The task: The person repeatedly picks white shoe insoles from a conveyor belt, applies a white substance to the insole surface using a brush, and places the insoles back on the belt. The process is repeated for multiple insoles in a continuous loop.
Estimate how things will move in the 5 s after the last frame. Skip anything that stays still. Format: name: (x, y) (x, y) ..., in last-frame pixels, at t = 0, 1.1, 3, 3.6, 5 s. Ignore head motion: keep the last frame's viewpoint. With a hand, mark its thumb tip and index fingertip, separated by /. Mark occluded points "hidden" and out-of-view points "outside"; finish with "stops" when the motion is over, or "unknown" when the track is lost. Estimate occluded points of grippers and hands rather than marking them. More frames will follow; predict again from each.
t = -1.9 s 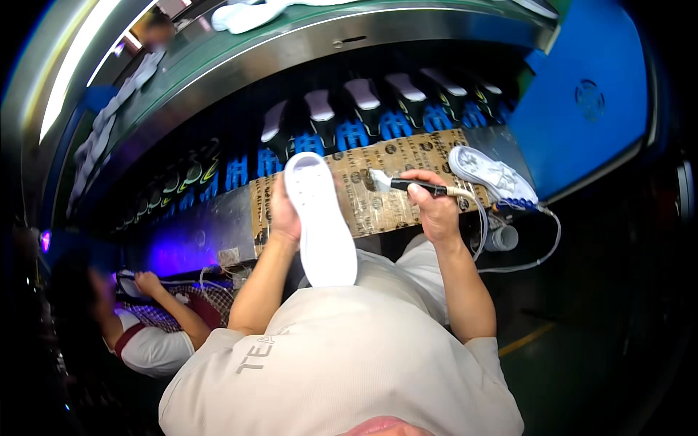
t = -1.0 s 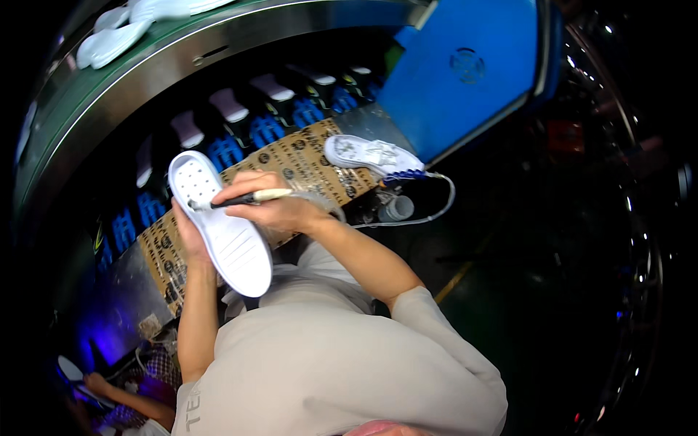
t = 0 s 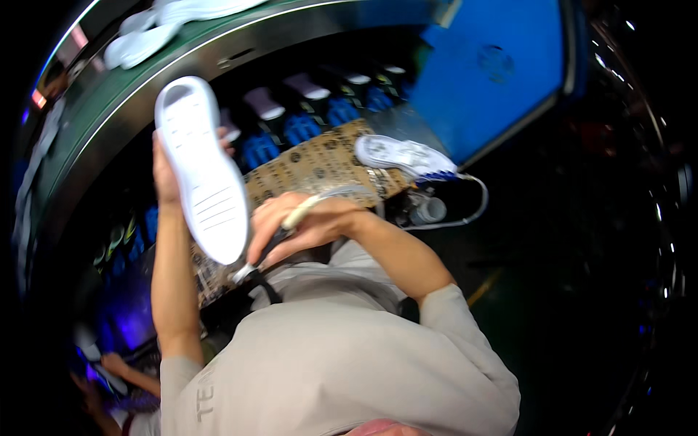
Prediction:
black glue brush with feed tube: (275, 240) (288, 189) (320, 176) (311, 181) (260, 241)
white shoe insole: (202, 171) (221, 213) (161, 31) stops
white shoe insole: hidden hidden hidden (256, 235) (204, 170)
left hand: (160, 132)/(211, 114) (229, 145)/(241, 165) unknown
right hand: (271, 263)/(252, 255) (286, 207)/(268, 201) (308, 184)/(301, 174) (302, 187)/(295, 175) (258, 259)/(239, 250)

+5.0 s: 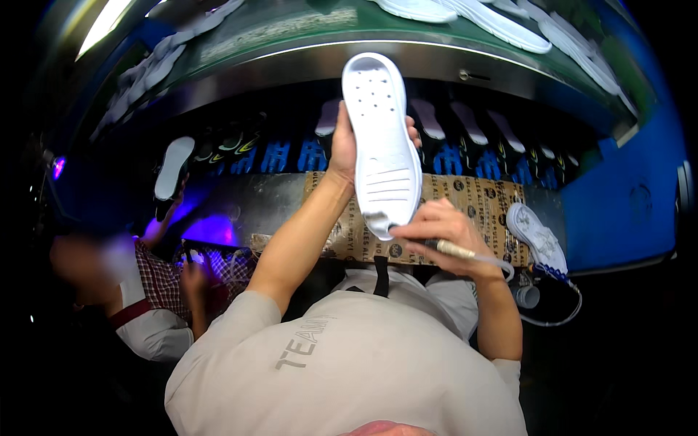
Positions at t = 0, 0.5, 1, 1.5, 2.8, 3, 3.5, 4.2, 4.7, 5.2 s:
black glue brush with feed tube: (420, 240) (435, 221) (451, 214) (469, 207) (461, 224) (457, 221) (480, 211) (427, 191) (406, 226) (419, 245)
white shoe insole: (382, 147) (424, 169) (388, 188) (370, 191) (427, 8) stops
white shoe insole: hidden hidden hidden hidden (183, 68) (183, 77) (369, 247) (398, 212) (387, 183) (390, 141)
left hand: (343, 102)/(403, 102) (443, 122)/(442, 146) (433, 148)/(418, 162) (403, 151)/(393, 167) (179, 88)/(159, 97) (154, 121)/(158, 118) (343, 186)/(381, 186) (370, 173)/(408, 176) (364, 147)/(404, 149) (360, 98)/(414, 110)
right hand: (407, 253)/(398, 235) (426, 238)/(417, 221) (440, 230)/(429, 215) (454, 220)/(445, 207) (455, 233)/(450, 216) (454, 229)/(449, 212) (475, 211)/(475, 198) (415, 201)/(410, 184) (395, 233)/(388, 216) (402, 255)/(391, 241)

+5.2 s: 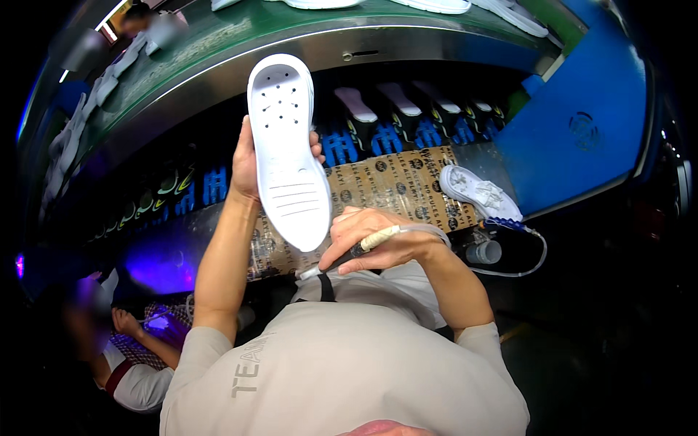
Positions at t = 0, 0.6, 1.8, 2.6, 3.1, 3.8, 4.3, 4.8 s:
black glue brush with feed tube: (349, 254) (354, 228) (393, 195) (383, 206) (379, 206) (386, 203) (415, 185) (344, 183)
white shoe insole: (288, 153) (331, 181) (277, 175) (249, 6) stops
white shoe insole: hidden hidden hidden hidden hidden (141, 52) (217, 213) (316, 227)
left hand: (245, 117)/(305, 110) (358, 132)/(352, 151) (278, 119)/(286, 136) (173, 21)/(163, 22) (154, 28)/(149, 23) (145, 84)/(121, 89) (150, 185)/(177, 152) (271, 196)/(317, 183)
right hand: (336, 270)/(320, 259) (348, 249)/(330, 239) (382, 209)/(372, 190) (374, 214)/(366, 199) (370, 215)/(364, 200) (382, 216)/(373, 195) (415, 190)/(410, 176) (334, 191)/(328, 177)

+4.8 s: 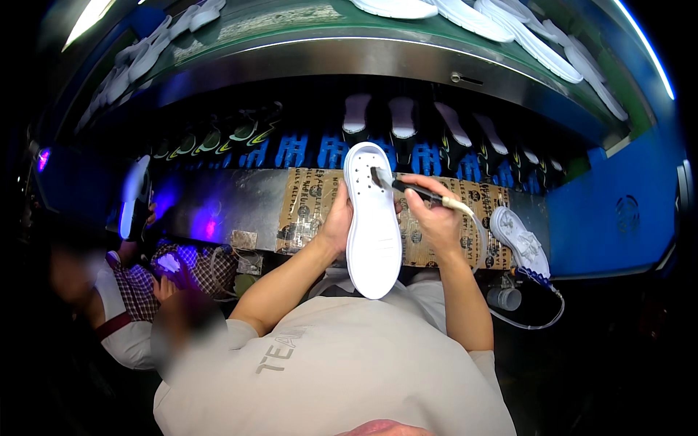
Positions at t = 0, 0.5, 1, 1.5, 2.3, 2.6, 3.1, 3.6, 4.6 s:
black glue brush with feed tube: (417, 191) (394, 221) (395, 257) (403, 245) (434, 237) (448, 219) (462, 220) (449, 242) (459, 211)
white shoe insole: (372, 221) (372, 209) (361, 162) (400, 163) (368, 195) (356, 193) (346, 161) (419, 3) (419, 3)
white shoe insole: hidden hidden hidden hidden hidden hidden (139, 56) (135, 73) (347, 226)
left hand: (342, 179)/(387, 182) (343, 165)/(387, 165) (320, 118)/(379, 114) (410, 104)/(430, 128) (422, 157)/(406, 168) (405, 154)/(388, 166) (361, 97)/(374, 116) (180, 44)/(165, 42) (310, 173)/(348, 166)
right hand: (406, 194)/(404, 180) (384, 221)/(378, 208) (383, 262)/(373, 244) (395, 250)/(379, 237) (424, 245)/(411, 231) (434, 235)/(422, 219) (446, 236)/(444, 215) (441, 250)/(439, 233) (450, 212)/(449, 200)

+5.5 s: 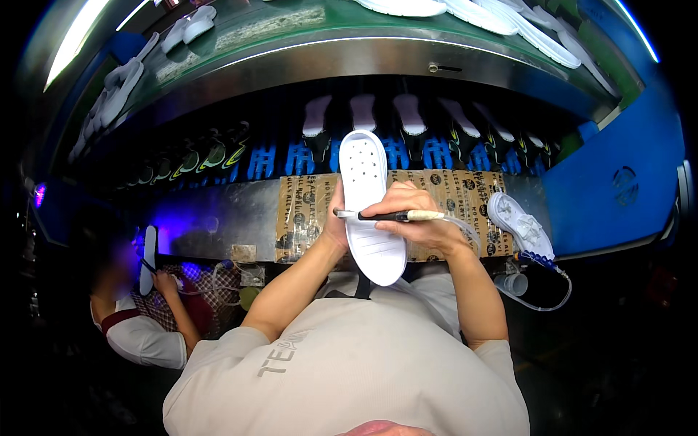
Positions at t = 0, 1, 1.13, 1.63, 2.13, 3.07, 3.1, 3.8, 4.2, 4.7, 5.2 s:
black glue brush with feed tube: (387, 216) (393, 251) (399, 229) (427, 218) (448, 211) (477, 220) (475, 221) (474, 206) (458, 207) (403, 206) (393, 225)
white shoe insole: (372, 207) (371, 153) (388, 165) (383, 193) (366, 191) outside stops
white shoe insole: hidden hidden hidden hidden hidden (208, 11) (210, 10) (225, 64) (364, 240) (384, 220) (371, 198)
left hand: (339, 176)/(375, 169) (348, 102)/(397, 117) (381, 110)/(406, 129) (422, 155)/(404, 169) (399, 155)/(382, 166) (232, 16)/(205, 8) (229, 18)/(203, 9) (148, 113)/(154, 93) (320, 181)/(368, 178) (352, 173)/(389, 172) (336, 153)/(386, 150)
right hand: (377, 222)/(369, 206) (383, 262)/(368, 251) (386, 251)/(373, 237) (413, 239)/(399, 225) (436, 230)/(423, 215) (466, 228)/(462, 209) (464, 230)/(461, 210) (462, 206)/(462, 193) (446, 209)/(445, 195) (395, 209)/(388, 195) (385, 229)/(375, 217)

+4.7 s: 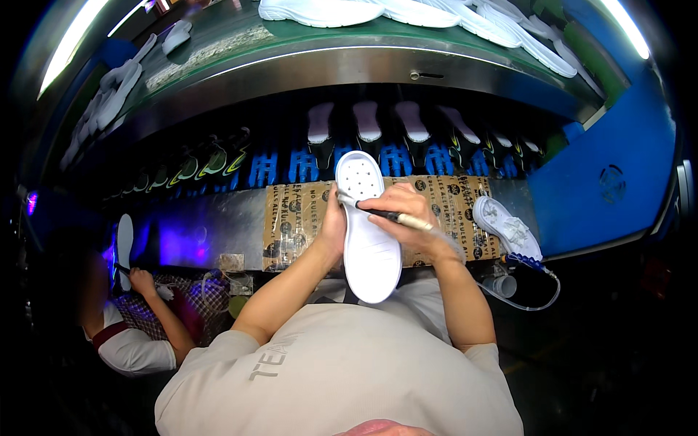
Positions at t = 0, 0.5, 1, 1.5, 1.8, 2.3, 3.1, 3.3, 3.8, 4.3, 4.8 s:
black glue brush with feed tube: (382, 213) (372, 231) (378, 250) (389, 236) (402, 241) (429, 227) (445, 233) (447, 242) (443, 224) (473, 207) (406, 213)
white shoe insole: (368, 227) (353, 206) (335, 159) (376, 181) (361, 195) (330, 200) (340, 6) stops
white shoe insole: (177, 36) (177, 36) (177, 36) (177, 36) (177, 36) (177, 36) (177, 35) (178, 34) (187, 46) (246, 98) (356, 238)
left hand: (334, 182)/(371, 179) (318, 163)/(366, 158) (289, 115)/(348, 108) (407, 129)/(403, 152) (410, 151)/(394, 168) (378, 157)/(365, 176) (191, 6)/(187, 11) (183, 46)/(164, 46) (206, 54)/(179, 59) (178, 137)/(202, 104) (311, 196)/(359, 189)
right hand: (374, 215)/(367, 202) (364, 235)/(354, 223) (369, 262)/(357, 249) (382, 249)/(367, 235) (394, 249)/(379, 235) (420, 234)/(406, 222) (436, 244)/(430, 226) (437, 251)/(434, 234) (433, 232)/(431, 212) (465, 207)/(466, 195) (397, 217)/(394, 201)

